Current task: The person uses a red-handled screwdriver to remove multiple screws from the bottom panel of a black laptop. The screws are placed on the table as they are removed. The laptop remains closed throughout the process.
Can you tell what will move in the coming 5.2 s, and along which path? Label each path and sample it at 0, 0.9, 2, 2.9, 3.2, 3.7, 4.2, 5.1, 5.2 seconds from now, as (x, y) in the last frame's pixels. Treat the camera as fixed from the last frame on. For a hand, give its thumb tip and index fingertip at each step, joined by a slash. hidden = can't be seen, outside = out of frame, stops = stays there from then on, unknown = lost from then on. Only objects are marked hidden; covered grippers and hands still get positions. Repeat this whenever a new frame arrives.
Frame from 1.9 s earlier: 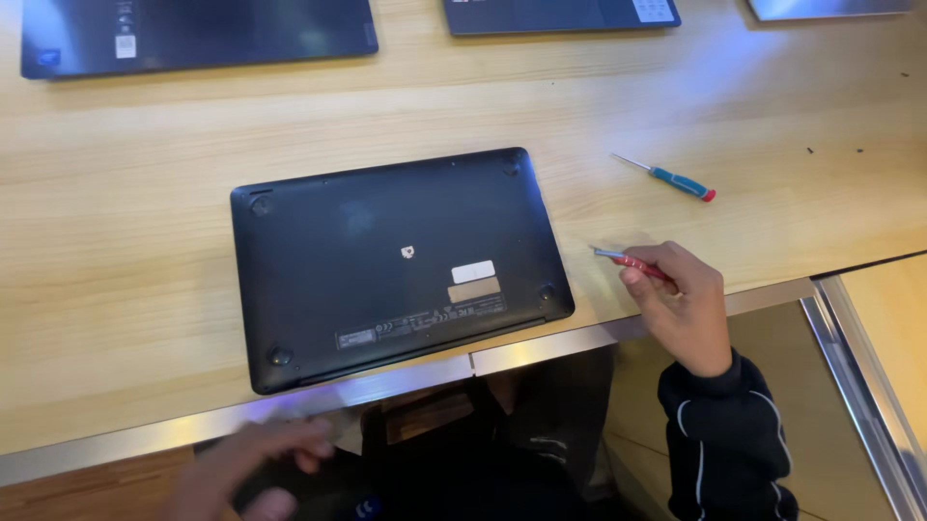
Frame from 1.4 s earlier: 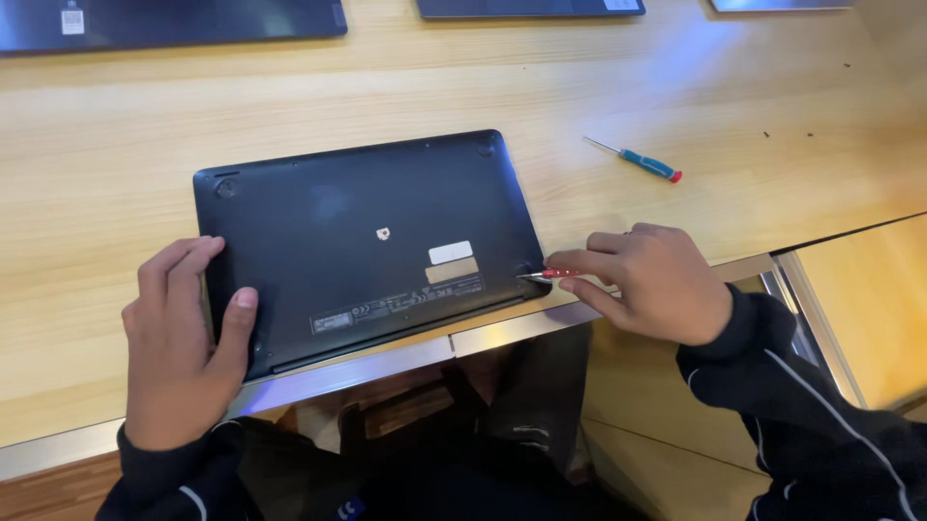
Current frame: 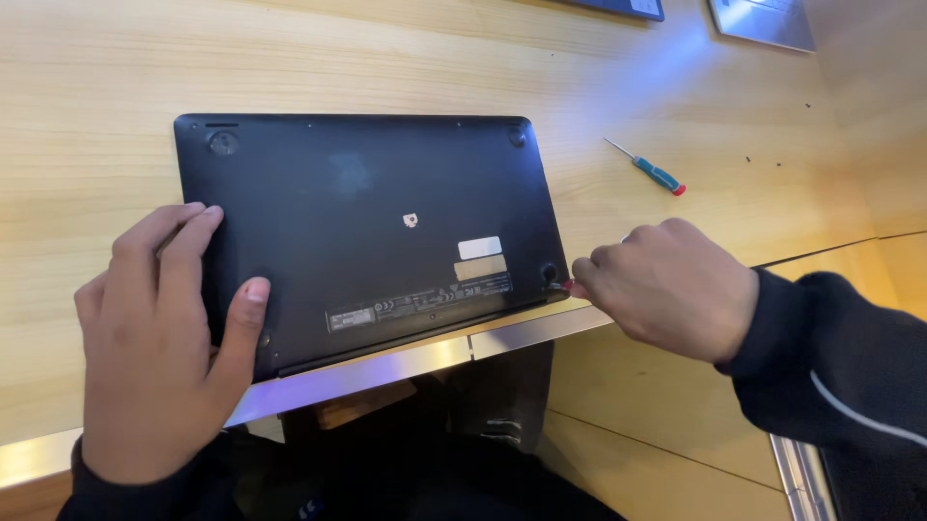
red-handled screwdriver: (577, 288) hidden (578, 291) (618, 276) (618, 299) (693, 254) (724, 278) (476, 309) (477, 309)
small black screw: hidden hidden hidden (552, 272) (548, 291) (584, 217) (606, 174) stops
left hand: (254, 283)/(212, 218) (252, 284)/(210, 216) (254, 290)/(212, 217) (487, 320)/(480, 270) (556, 303)/(562, 292) (603, 204)/(605, 205) (582, 155)/(596, 162) (309, 327)/(214, 250) (309, 327)/(211, 251)
right hand: (579, 285)/(618, 290) (616, 275)/(582, 290) (576, 311)/(600, 276) (620, 289)/(626, 286) (616, 309)/(615, 306) (686, 253)/(685, 254) (721, 280)/(718, 283) (493, 309)/(489, 302) (491, 309)/(485, 297)

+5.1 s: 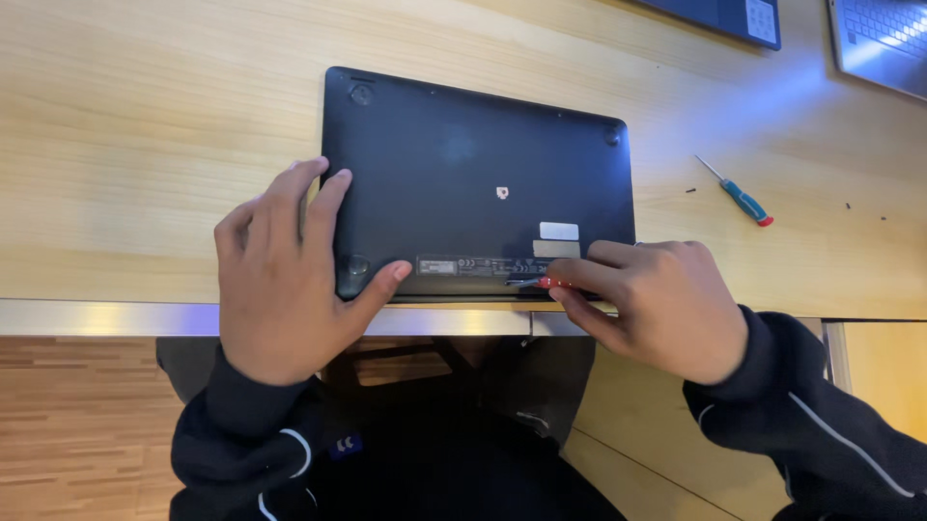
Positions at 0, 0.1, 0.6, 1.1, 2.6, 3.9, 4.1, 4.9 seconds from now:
red-handled screwdriver: (547, 282) (549, 283) (538, 284) (514, 277) hidden hidden (527, 282) hidden
left hand: (403, 260)/(341, 178) (403, 261)/(338, 178) (397, 256)/(334, 179) (388, 257)/(321, 174) (397, 252)/(332, 171) stops
right hand: (564, 284)/(561, 278) (562, 284)/(558, 272) (532, 282)/(594, 295) (552, 276)/(544, 288) (556, 285)/(567, 294) (561, 274)/(541, 285) (518, 295)/(591, 302) (513, 289)/(583, 311)

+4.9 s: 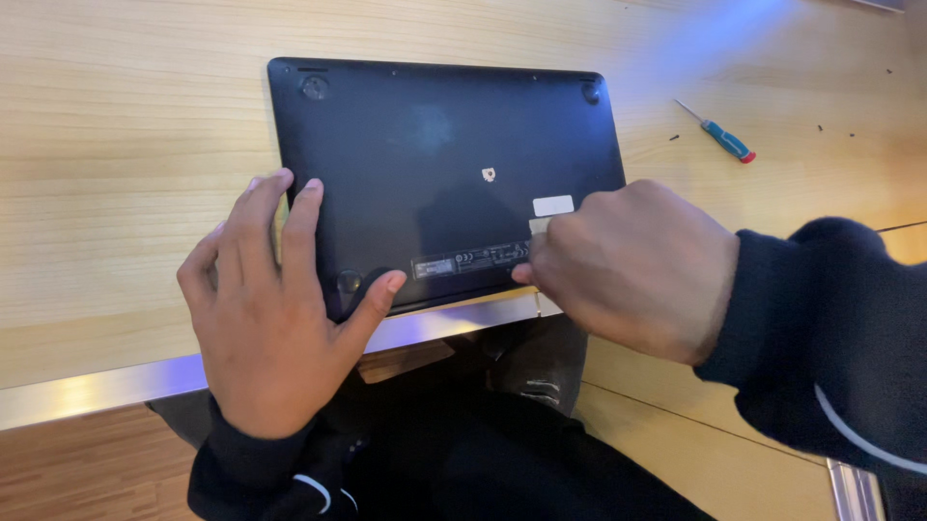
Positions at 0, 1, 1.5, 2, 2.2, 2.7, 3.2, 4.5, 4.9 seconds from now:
red-handled screwdriver: hidden (570, 256) (740, 273) (809, 275) (788, 279) (745, 278) (430, 291) (391, 286) (386, 287)
small black screw: hidden hidden (639, 266) (659, 193) (665, 171) (676, 130) stops
left hand: (396, 264)/(312, 191) (387, 259)/(345, 207) (692, 279)/(690, 266) (729, 169)/(719, 171) (658, 143)/(662, 150) (516, 130)/(521, 126) (347, 320)/(325, 258) (322, 335)/(292, 263) (319, 329)/(292, 256)
right hand: (521, 276)/(596, 288) (578, 263)/(649, 255) (742, 285)/(743, 278) (818, 285)/(803, 276) (797, 286)/(783, 279) (756, 290)/(739, 275) (437, 298)/(431, 283) (395, 294)/(484, 299) (435, 270)/(436, 302)

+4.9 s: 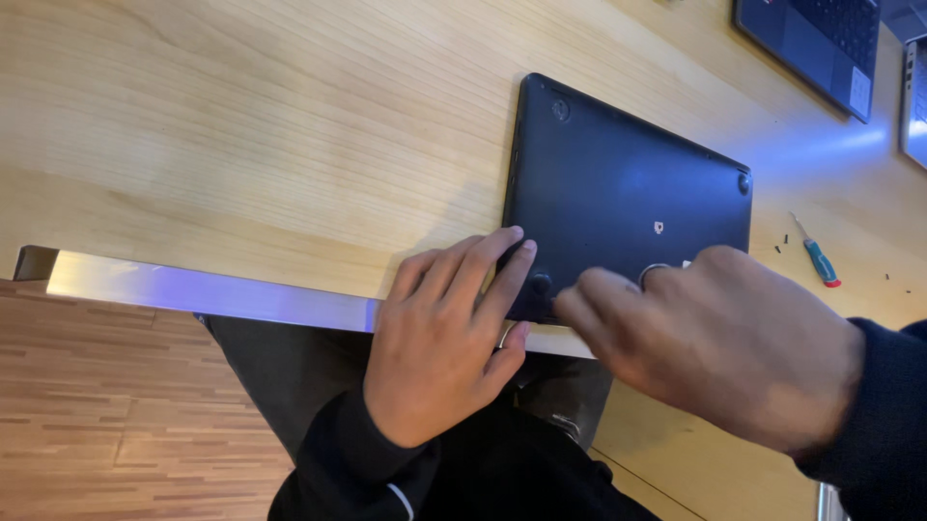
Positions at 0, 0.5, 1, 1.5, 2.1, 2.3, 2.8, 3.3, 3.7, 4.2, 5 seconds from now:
black laptop: (636, 219) (636, 219) (636, 219) (636, 219) (636, 219) (636, 219) (636, 219) (636, 219) (636, 219) (636, 219) (601, 210)
red-handled screwdriver: (574, 302) (572, 302) (574, 304) (576, 306) (599, 310) (607, 311) (813, 372) (844, 445) (825, 428) (879, 326) (760, 230)
small black screw: hidden hidden hidden hidden hidden hidden (750, 349) (775, 258) (784, 223) stops
left hand: (522, 321)/(531, 250) (527, 314)/(534, 250) (532, 321)/(539, 249) (530, 322)/(541, 249) (538, 319)/(549, 250) (541, 322)/(552, 251) (742, 352)/(746, 342) (781, 203)/(765, 211) (783, 166)/(779, 174) (562, 337)/(532, 236) (471, 190)/(458, 174)
right hand: (632, 302)/(633, 332) (587, 311)/(652, 330) (616, 309)/(593, 311) (545, 345)/(640, 331) (623, 312)/(614, 314) (664, 310)/(669, 316) (820, 384)/(837, 370) (833, 445)/(839, 445) (817, 425)/(822, 427) (871, 328)/(822, 327) (753, 238)/(740, 225)

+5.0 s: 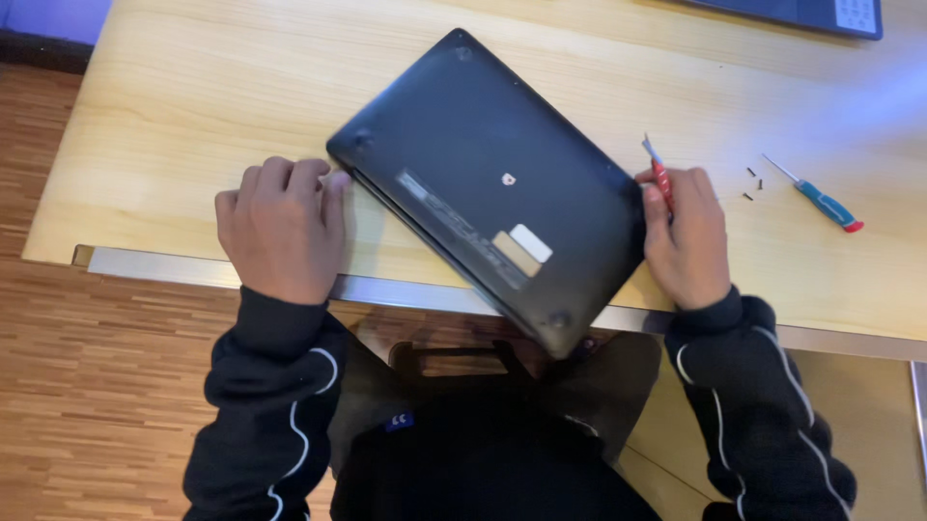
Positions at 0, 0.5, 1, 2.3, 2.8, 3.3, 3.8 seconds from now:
black laptop: (495, 190) (481, 196) (506, 205) (465, 191) stops
red-handled screwdriver: (660, 177) (537, 357) (600, 311) hidden (481, 179) (490, 173) (477, 172)
left hand: (342, 186)/(324, 175) (458, 212)/(417, 132) (487, 256)/(441, 134) (376, 297)/(371, 179) (363, 288)/(362, 174) (363, 287)/(356, 171) (361, 284)/(352, 170)
right hand: (654, 186)/(640, 177) (538, 372)/(541, 323) (594, 327)/(584, 294) (498, 157)/(521, 171) (502, 169)/(524, 177) (490, 172)/(552, 175) (505, 144)/(529, 165)

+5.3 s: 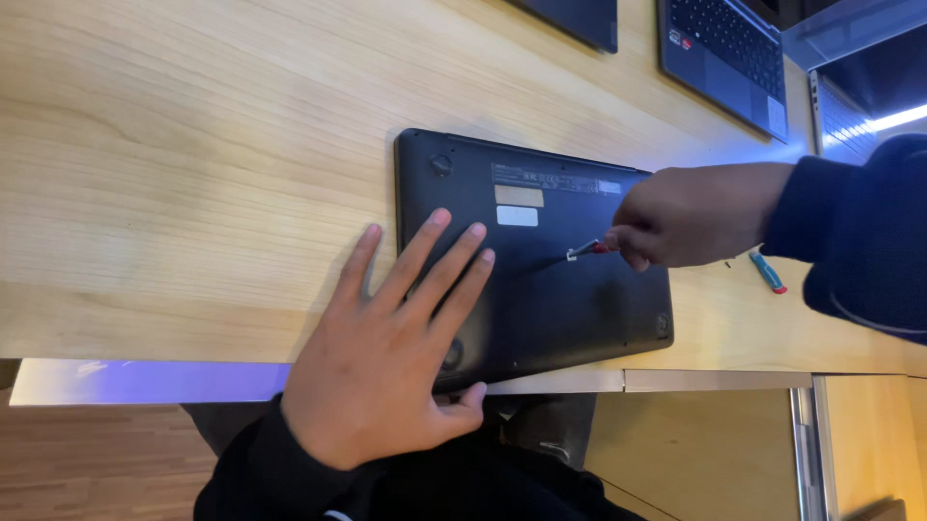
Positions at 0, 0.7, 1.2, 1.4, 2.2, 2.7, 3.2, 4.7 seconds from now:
right hand: (616, 236)/(648, 274) (649, 270)/(656, 275) (601, 262)/(654, 270) (620, 251)/(618, 253) (616, 255)/(646, 267) (616, 254)/(652, 256) (618, 248)/(665, 279) (610, 269)/(640, 252)

